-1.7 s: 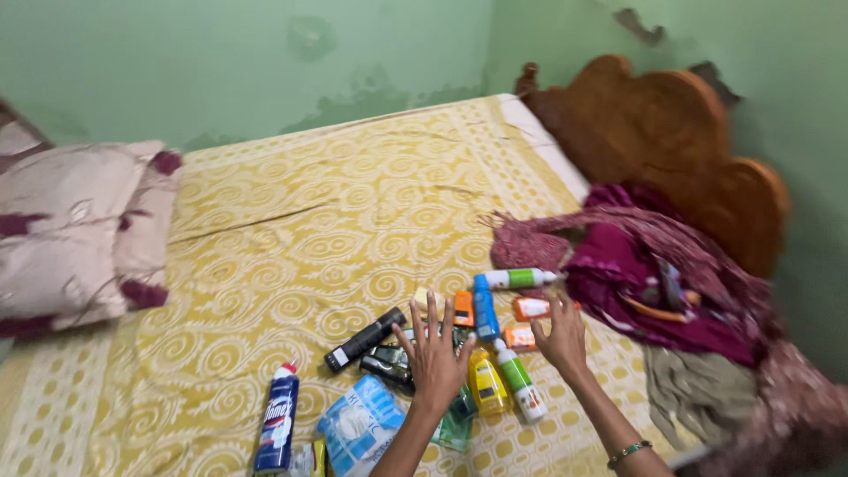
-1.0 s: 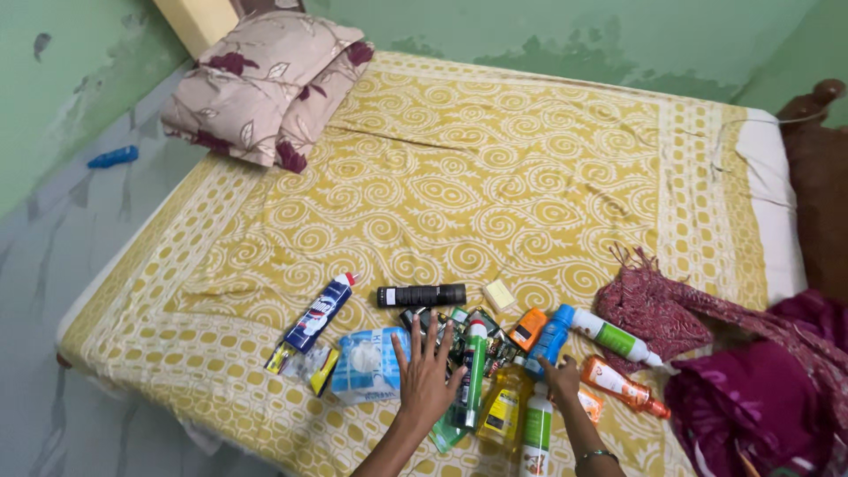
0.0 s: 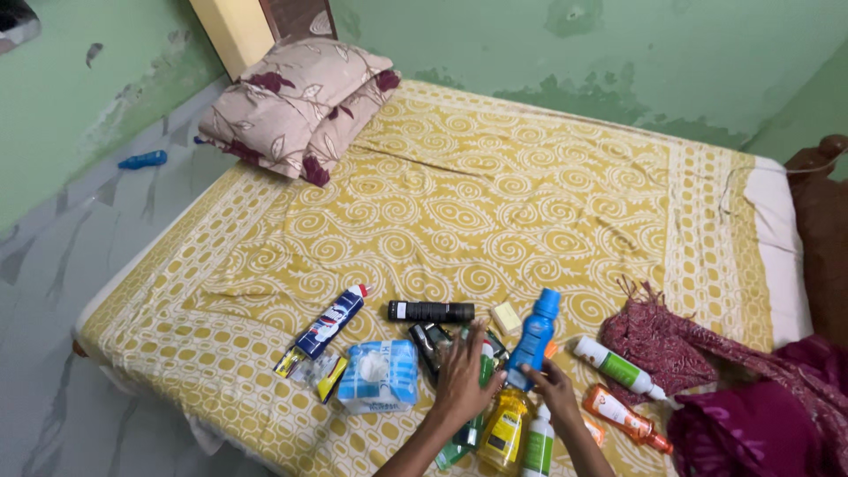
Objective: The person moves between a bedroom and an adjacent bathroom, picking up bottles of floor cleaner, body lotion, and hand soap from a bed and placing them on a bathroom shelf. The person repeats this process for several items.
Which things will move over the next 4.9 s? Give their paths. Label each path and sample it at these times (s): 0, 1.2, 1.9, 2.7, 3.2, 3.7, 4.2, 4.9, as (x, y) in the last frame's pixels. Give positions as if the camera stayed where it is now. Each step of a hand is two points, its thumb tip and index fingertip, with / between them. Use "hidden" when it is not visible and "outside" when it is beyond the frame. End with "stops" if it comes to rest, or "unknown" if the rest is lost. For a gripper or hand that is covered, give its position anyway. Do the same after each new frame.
blue Softouch bottle: (533, 341) (307, 358) outside outside outside outside outside outside
left hand: (505, 374)/(477, 322) (283, 377)/(271, 331) outside outside outside outside outside outside
right hand: (527, 368)/(529, 360) (322, 423)/(322, 377) outside outside outside outside outside outside

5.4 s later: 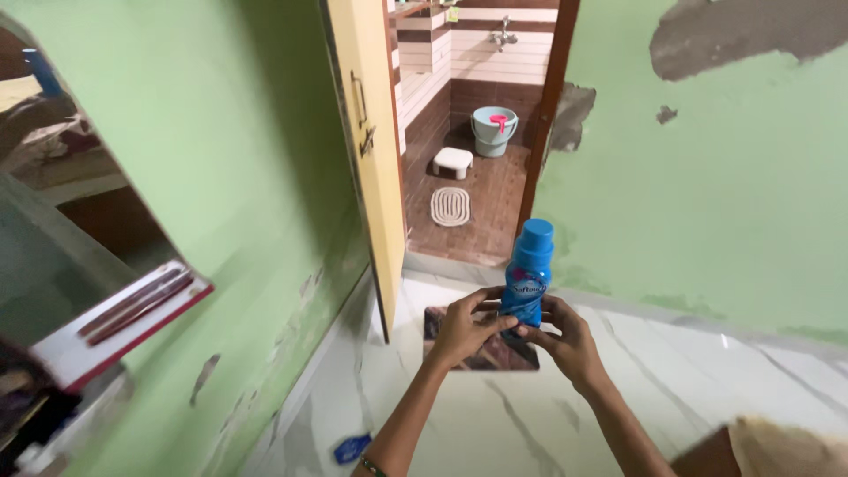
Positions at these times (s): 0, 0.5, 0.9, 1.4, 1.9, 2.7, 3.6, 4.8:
blue Softouch bottle: (526, 281) (479, 141) (471, 91) (467, 55) (453, 38) outside outside outside
left hand: (512, 321)/(505, 291) (479, 172)/(470, 157) (472, 118)/(466, 108) (468, 80)/(462, 69) (454, 60)/(449, 54) (439, 8)/(434, 3) outside (391, 6)/(378, 6)
right hand: (522, 331)/(531, 301) (483, 186)/(489, 170) (478, 122)/(484, 110) (473, 79)/(476, 70) (458, 60)/(460, 54) (443, 12)/(443, 8) outside outside

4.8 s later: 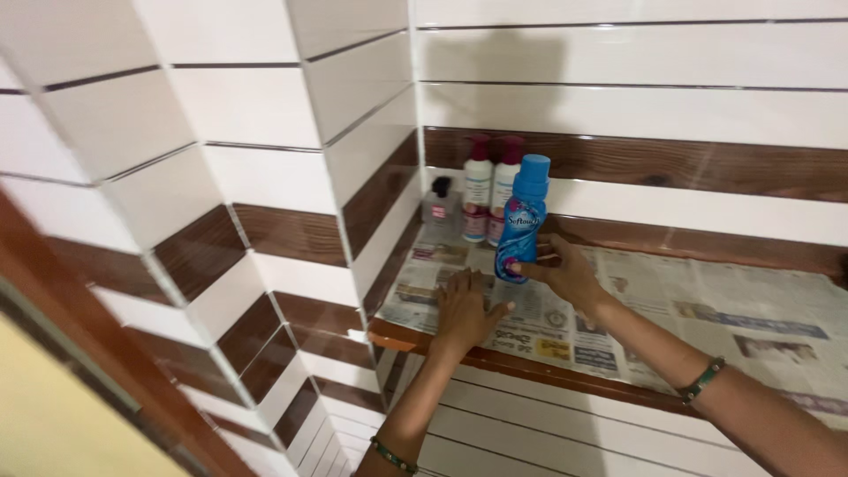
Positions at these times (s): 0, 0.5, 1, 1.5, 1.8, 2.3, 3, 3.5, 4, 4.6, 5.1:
blue Softouch bottle: (521, 220) (551, 203) (553, 199) (547, 201) (548, 200) (545, 200) (545, 200) hidden hidden hidden hidden
left hand: (513, 307)/(476, 273) (524, 311)/(488, 274) (528, 313)/(492, 275) (527, 313)/(493, 275) (527, 313)/(493, 275) (526, 314)/(492, 276) (496, 307)/(459, 262) (203, 460)/(101, 448) outside outside outside
right hand: (516, 270)/(527, 246) (539, 245)/(557, 224) (540, 240)/(562, 217) (537, 243)/(558, 221) (537, 246)/(563, 220) (538, 248)/(565, 220) (496, 287)/(510, 246) outside/(138, 434) outside outside outside

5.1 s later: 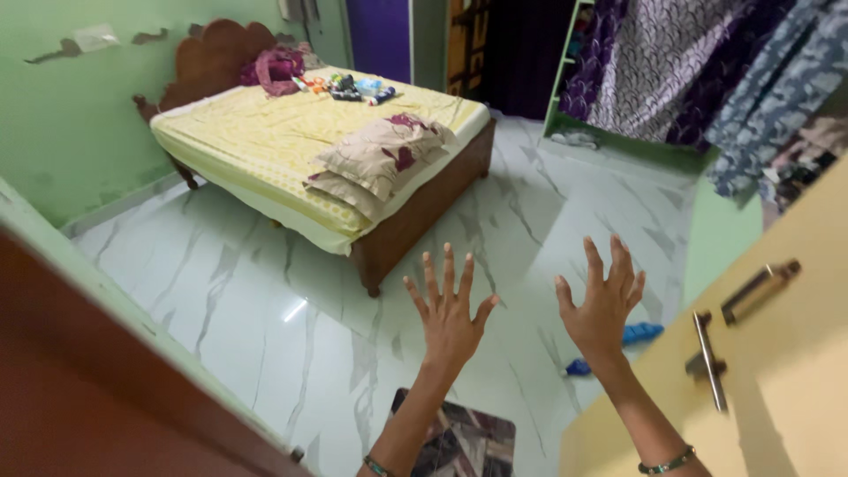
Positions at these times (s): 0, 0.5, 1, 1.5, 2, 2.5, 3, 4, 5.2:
left hand: (497, 298)/(470, 256) (507, 216)/(490, 185) (522, 163)/(510, 137) (510, 119)/(499, 98) (519, 79)/(513, 62) (539, 51)/(532, 36) (537, 31)/(527, 20) (526, 10)/(517, 2) outside
right hand: (557, 281)/(587, 241) (548, 204)/(570, 176) (544, 154)/(560, 132) (525, 115)/(536, 97) (533, 73)/(544, 60) (549, 46)/(559, 35) (544, 28)/(553, 18) (531, 6)/outside outside

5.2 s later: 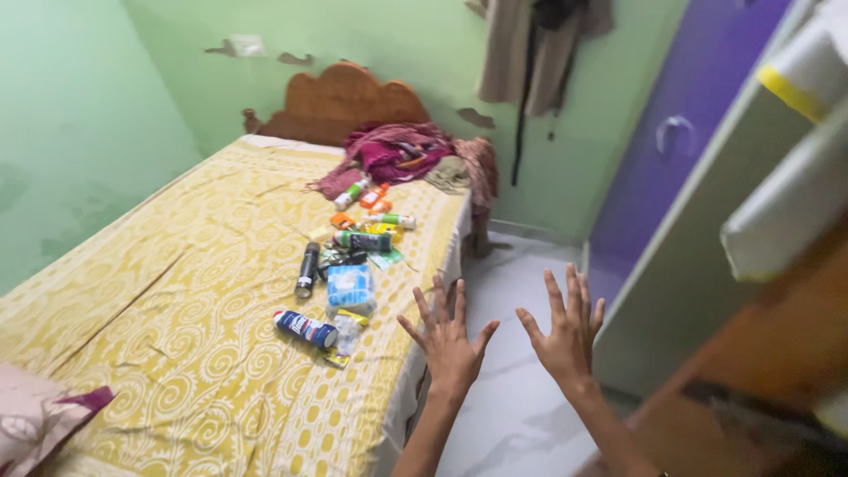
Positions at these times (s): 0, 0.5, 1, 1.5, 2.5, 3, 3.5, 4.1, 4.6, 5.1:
white and green VLCC lotion pump bottle: (351, 193) (351, 193) (351, 193) (351, 193) (351, 193) (351, 193) (351, 193) (356, 181) (349, 147) (354, 144)
left hand: (497, 322)/(458, 280) (468, 235)/(435, 213) (437, 154)/(410, 141) (423, 136)/(398, 127) (387, 143)/(364, 137) (384, 150)/(362, 144) (374, 154)/(353, 149) (373, 152)/(351, 146) (373, 137)/(350, 137) (387, 132)/(375, 139)
right hand: (518, 312)/(548, 272) (495, 224)/(509, 191) (462, 149)/(468, 122) (442, 127)/(442, 106) (394, 142)/(391, 130) (373, 165)/(369, 164) (349, 177)/(353, 188) (350, 167)/(352, 179) (354, 140)/(348, 145) (370, 124)/(356, 130)

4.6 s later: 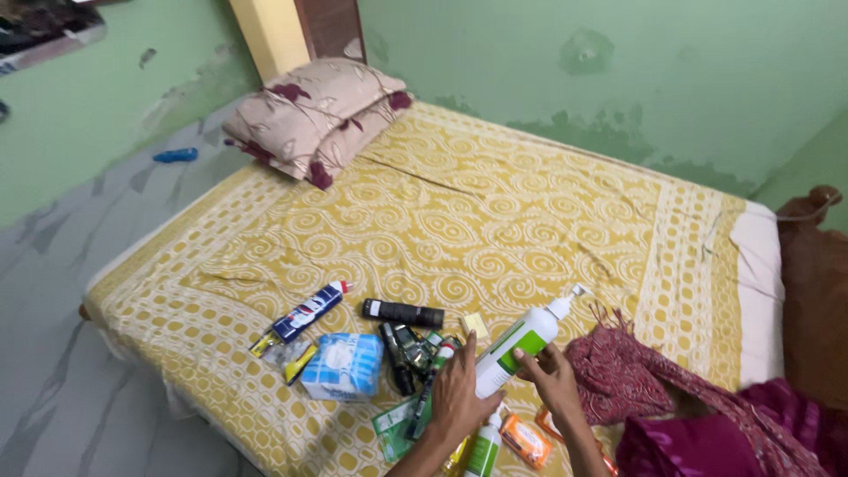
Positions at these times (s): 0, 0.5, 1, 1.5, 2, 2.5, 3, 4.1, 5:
white and green VLCC lotion pump bottle: (521, 346) (417, 333) (244, 370) (1, 413) outside outside outside outside outside
left hand: (500, 394)/(469, 332) (413, 415)/(412, 382) (224, 468)/(232, 427) outside outside outside outside outside outside
right hand: (520, 354)/(523, 344) (416, 362)/(418, 332) (208, 419)/(215, 371) outside outside outside outside outside outside

